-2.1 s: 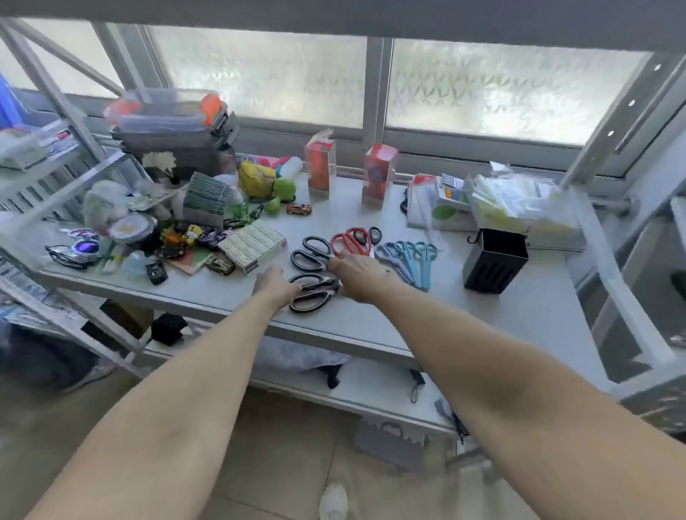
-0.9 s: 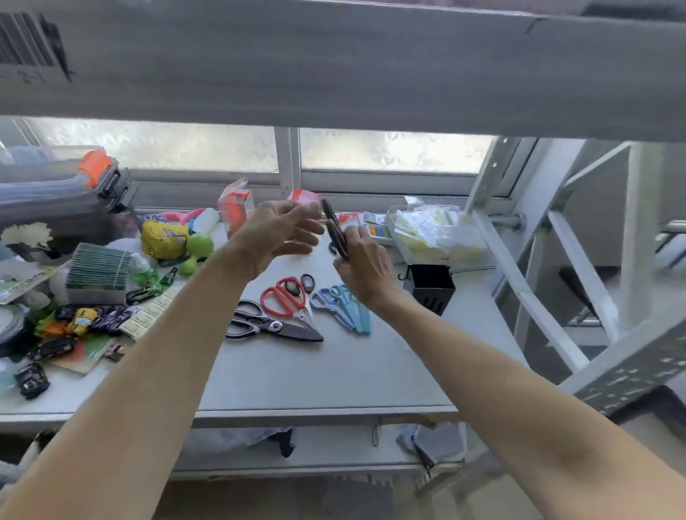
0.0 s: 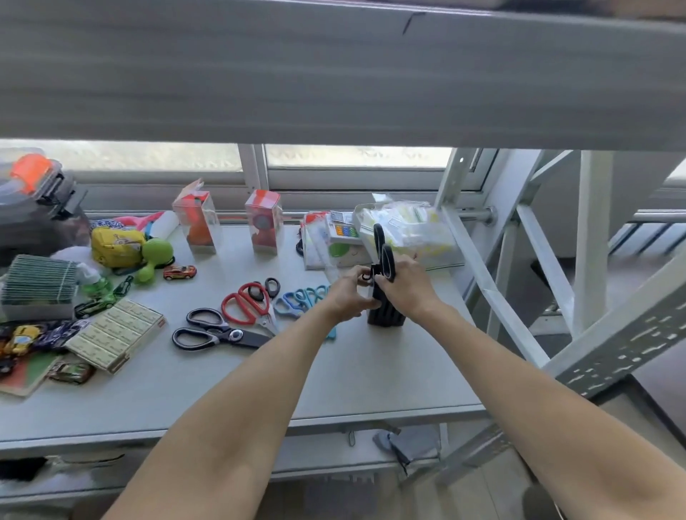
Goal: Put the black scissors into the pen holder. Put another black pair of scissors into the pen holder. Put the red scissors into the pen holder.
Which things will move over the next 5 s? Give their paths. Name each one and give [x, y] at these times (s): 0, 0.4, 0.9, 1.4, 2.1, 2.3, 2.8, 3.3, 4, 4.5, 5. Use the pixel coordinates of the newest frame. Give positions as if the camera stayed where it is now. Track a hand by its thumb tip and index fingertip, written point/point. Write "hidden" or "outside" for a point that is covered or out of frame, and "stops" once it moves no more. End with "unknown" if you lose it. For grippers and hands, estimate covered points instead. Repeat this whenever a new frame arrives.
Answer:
large black scissors: [384, 263] [376, 269] [383, 278] stops
large black scissors: [222, 333] [222, 333] [222, 333] [222, 331] [260, 318] [343, 313] [459, 234] [383, 269] [375, 262] stops
left hand: [378, 302]/[371, 273] [381, 301]/[374, 276] [366, 307]/[358, 275] [181, 324]/[175, 310] [222, 277]/[233, 298] [289, 285]/[293, 289] [383, 303]/[378, 272] [386, 297]/[386, 286] [366, 304]/[358, 276] [230, 309]/[213, 295] [243, 294]/[243, 303]
right hand: [377, 274]/[384, 270] [355, 273]/[375, 268] [367, 208]/[360, 222] [248, 337]/[246, 324] [276, 333]/[278, 321] [328, 316]/[331, 316] [430, 248]/[430, 233] [398, 284]/[392, 287] [424, 226]/[408, 217] [274, 334]/[263, 324] [274, 341]/[274, 316]

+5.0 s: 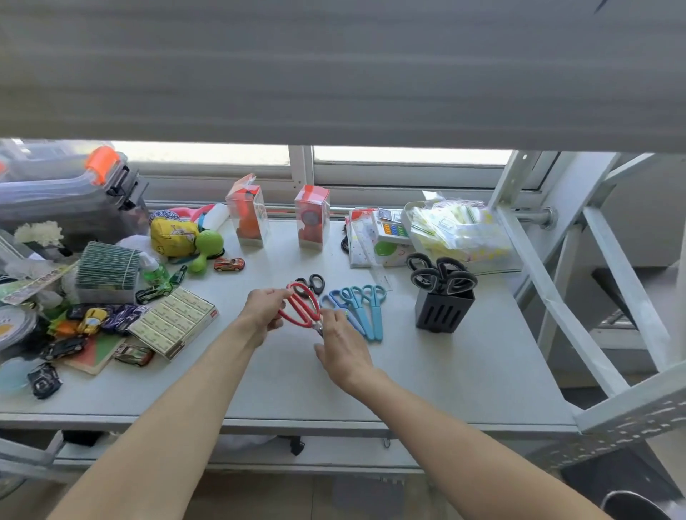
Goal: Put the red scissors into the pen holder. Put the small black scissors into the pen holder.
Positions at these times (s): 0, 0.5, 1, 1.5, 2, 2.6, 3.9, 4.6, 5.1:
red scissors: [305, 311] [416, 319] [521, 242] [455, 264] [452, 271] stops
small black scissors: [312, 287] [312, 287] [312, 287] [312, 287] [312, 287] [312, 287] [321, 332] [572, 281] [471, 266]
left hand: [292, 291]/[292, 300] [366, 276]/[363, 289] [430, 307]/[417, 283] [433, 301]/[432, 296] [432, 303]/[429, 292] [374, 297]/[377, 277] [310, 309]/[312, 313] [421, 305]/[408, 277] [433, 305]/[432, 289]
right hand: [321, 340]/[322, 314] [395, 319]/[397, 317] [493, 248]/[495, 240] [457, 280]/[448, 278] [455, 295]/[446, 286] [497, 316]/[489, 306] [339, 350]/[329, 328] [540, 282]/[529, 277] [456, 272]/[462, 282]

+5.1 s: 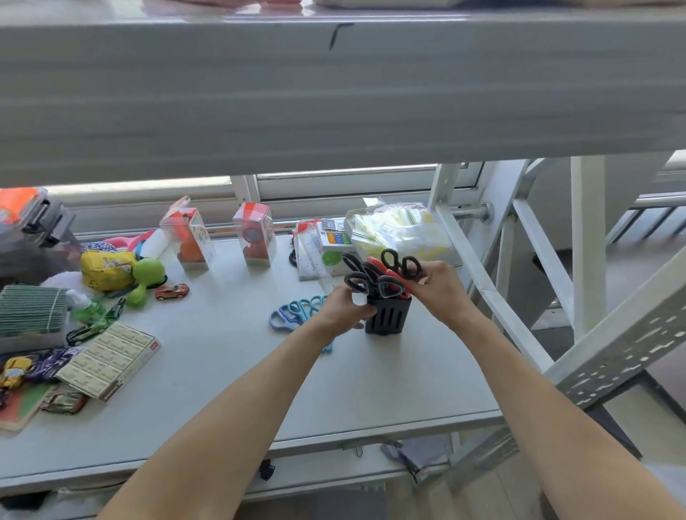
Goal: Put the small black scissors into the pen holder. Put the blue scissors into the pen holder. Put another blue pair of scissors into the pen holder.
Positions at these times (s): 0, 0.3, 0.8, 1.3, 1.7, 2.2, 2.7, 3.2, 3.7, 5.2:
periwinkle blue scissors: [283, 321] [283, 321] [283, 321] [282, 323] [301, 329] [460, 305] [416, 257] [399, 268] stops
turquoise scissors: [297, 311] [297, 311] [297, 311] [297, 311] [297, 311] [297, 311] [297, 311] [297, 311] [305, 323] [434, 247]
left hand: [374, 309]/[372, 294] [374, 308]/[371, 293] [278, 310]/[274, 291] [274, 319]/[271, 317] [309, 302]/[307, 323] [364, 312]/[350, 285] [377, 306]/[370, 288] [372, 308]/[367, 288] [295, 312]/[286, 297] [378, 307]/[370, 287]
right hand: [389, 275]/[395, 284] [410, 291]/[399, 286] [378, 348]/[365, 340] [309, 343]/[295, 332] [302, 339]/[307, 323] [447, 302]/[460, 292] [414, 262]/[414, 252] [421, 269]/[406, 267] [326, 341]/[319, 334] [432, 240]/[427, 250]

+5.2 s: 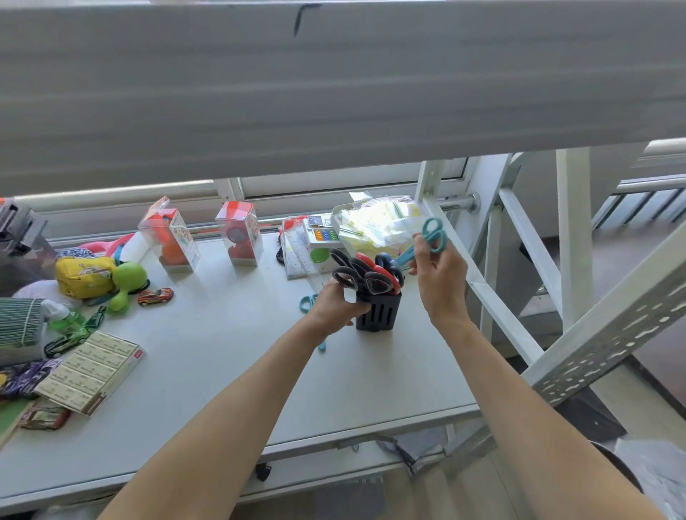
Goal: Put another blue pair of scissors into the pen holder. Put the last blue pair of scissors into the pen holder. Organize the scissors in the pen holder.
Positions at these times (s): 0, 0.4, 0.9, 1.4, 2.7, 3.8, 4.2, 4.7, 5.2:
large black scissors: [363, 282] [363, 282] [363, 282] [363, 282] [363, 282] [363, 273] [362, 265] [361, 262] [358, 270]
large black scissors: [348, 264] [348, 264] [348, 264] [348, 264] [348, 264] [347, 256] [353, 248] [358, 240] [355, 245]
periwinkle blue scissors: [386, 263] hidden hidden hidden hidden hidden hidden [389, 273] [389, 278]
turquoise scissors: [422, 242] [389, 258] [391, 261] [391, 261] [391, 261] [388, 260] [390, 267] [395, 272] [396, 276]
turquoise scissors: [311, 307] [311, 307] [311, 307] [310, 320] [429, 247] [400, 263] [404, 272] stops
left hand: [368, 304]/[360, 284] [367, 304]/[360, 283] [310, 305]/[304, 278] [303, 311]/[301, 306] [368, 303]/[363, 285] [409, 283]/[328, 240] [384, 284]/[354, 227] [385, 288]/[368, 247] [390, 299]/[368, 252]
right hand: [420, 234]/[415, 245] [399, 246]/[387, 270] [422, 303]/[406, 311] [316, 334]/[323, 324] [413, 247]/[413, 262] [382, 300]/[377, 233] [383, 304]/[371, 237] [375, 297]/[370, 240] [378, 302]/[381, 277]

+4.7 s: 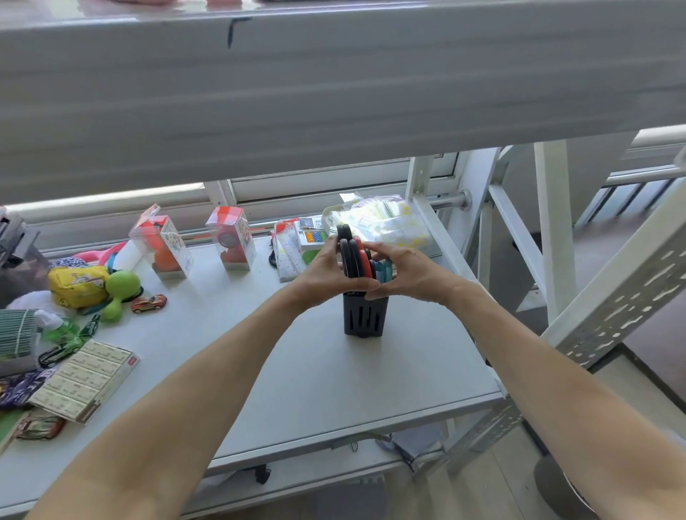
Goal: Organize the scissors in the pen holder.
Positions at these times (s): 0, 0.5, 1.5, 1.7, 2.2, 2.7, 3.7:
large black scissors: [349, 263] [347, 270] [346, 283] [346, 279] [345, 281] [344, 288] [322, 278]
large black scissors: [345, 240] [342, 246] [342, 256] [343, 256] [344, 256] [340, 258] [316, 250]
red scissors: [363, 261] [363, 271] [360, 279] [359, 276] [358, 277] [357, 284] [333, 272]
periwinkle blue scissors: [377, 272] [377, 277] [372, 289] [370, 289] [372, 294] [373, 297] [348, 284]
turquoise scissors: [383, 271] [384, 275] [379, 289] [377, 289] [378, 295] [378, 298] [354, 284]
turquoise scissors: [388, 272] [389, 275] [384, 291] [382, 291] [384, 296] [384, 298] [361, 284]
black slotted pen holder: [366, 311] [365, 315] [366, 324] [365, 324] [365, 327] [365, 329] [344, 314]
left hand: [373, 287]/[356, 247] [377, 298]/[356, 252] [372, 308]/[348, 248] [369, 302]/[353, 253] [372, 301]/[356, 255] [370, 320]/[346, 262] [337, 321]/[336, 306]
right hand: [364, 296]/[357, 240] [366, 302]/[370, 277] [378, 306]/[364, 267] [376, 305]/[365, 277] [375, 312]/[366, 272] [373, 317]/[377, 262] [353, 327]/[347, 310]

